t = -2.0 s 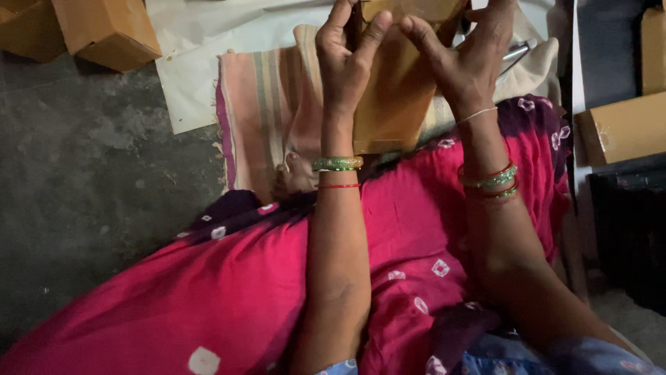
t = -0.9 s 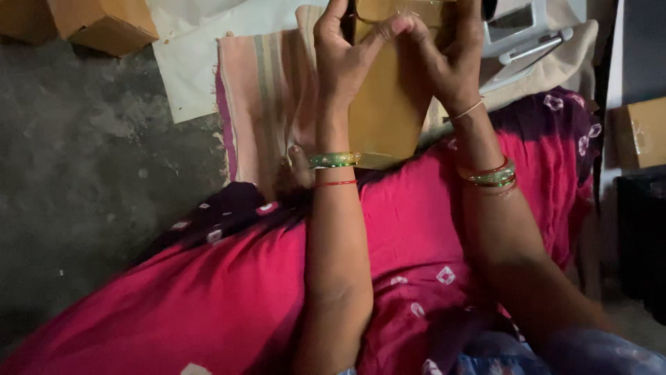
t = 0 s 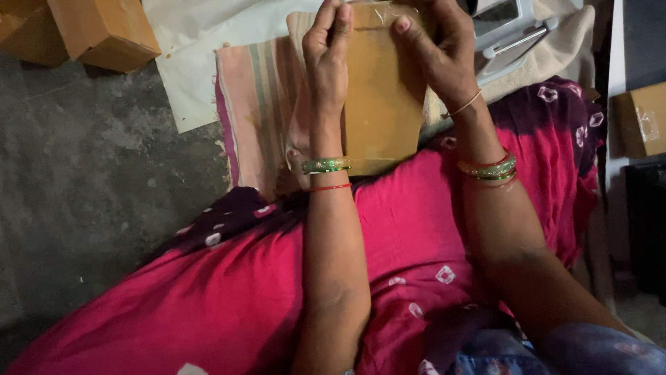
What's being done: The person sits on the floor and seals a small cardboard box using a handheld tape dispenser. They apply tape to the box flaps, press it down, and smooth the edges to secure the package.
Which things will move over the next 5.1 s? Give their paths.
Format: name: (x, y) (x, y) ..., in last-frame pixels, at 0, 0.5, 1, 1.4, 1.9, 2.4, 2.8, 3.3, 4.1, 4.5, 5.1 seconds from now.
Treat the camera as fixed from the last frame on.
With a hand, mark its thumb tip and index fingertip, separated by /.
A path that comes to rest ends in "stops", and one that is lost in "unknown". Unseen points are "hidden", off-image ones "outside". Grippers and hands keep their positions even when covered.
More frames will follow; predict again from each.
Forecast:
small brown cardboard box: (383, 85) (348, 61) (346, 50) (369, 51) (383, 73) (379, 57) (380, 59) (382, 59) (377, 56) (382, 58) (387, 55)
left hand: (348, 11)/(357, 14) (256, 22)/(250, 3) (301, 19)/(256, 23) (309, 36)/(321, 50) (309, 9)/outside (344, 14)/outside (316, 14)/(331, 14) (318, 14)/(339, 21) (334, 40)/(311, 9) (362, 20)/(349, 10) (370, 9)/(362, 1)
right hand: (402, 20)/outside (373, 69)/outside (394, 57)/(374, 10) (393, 58)/(387, 19) (410, 15)/(422, 30) (407, 29)/outside (399, 34)/outside (414, 21)/outside (416, 22)/outside (406, 19)/(425, 1) (448, 16)/(443, 20)

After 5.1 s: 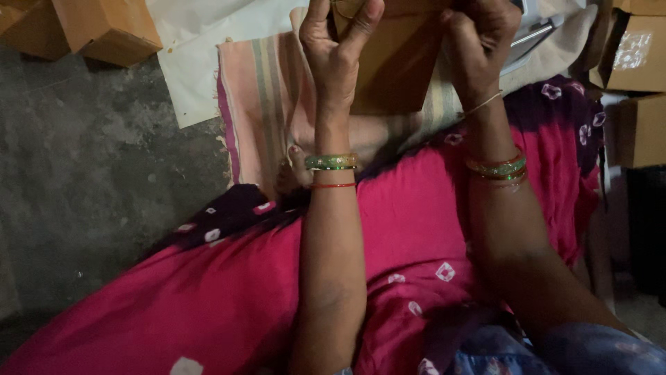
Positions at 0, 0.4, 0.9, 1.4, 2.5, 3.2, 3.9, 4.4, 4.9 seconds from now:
small brown cardboard box: (393, 52) (392, 52) (393, 59) (400, 60) (394, 62) (401, 59) (397, 57) (397, 69) (401, 60)
left hand: (378, 4)/outside (386, 13)/outside (391, 17)/(365, 3) (400, 16)/outside (396, 12)/outside (386, 12)/outside (380, 7)/outside (399, 24)/(386, 13) outside
right hand: (456, 13)/(451, 17) (451, 11)/(446, 1) (561, 27)/(576, 2) (544, 9)/(542, 16) (556, 48)/(563, 42) (436, 52)/(448, 37) (424, 20)/outside unknown

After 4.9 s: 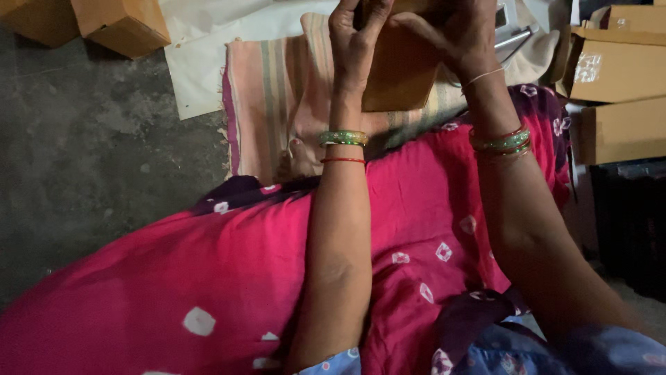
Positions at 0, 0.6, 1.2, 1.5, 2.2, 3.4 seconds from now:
small brown cardboard box: (402, 54) (405, 50) (357, 57) (357, 62) stops
left hand: (393, 1)/outside (397, 12)/outside (326, 45)/(258, 42) (340, 55)/(310, 55) (330, 48)/(312, 42) (298, 38)/(303, 45)

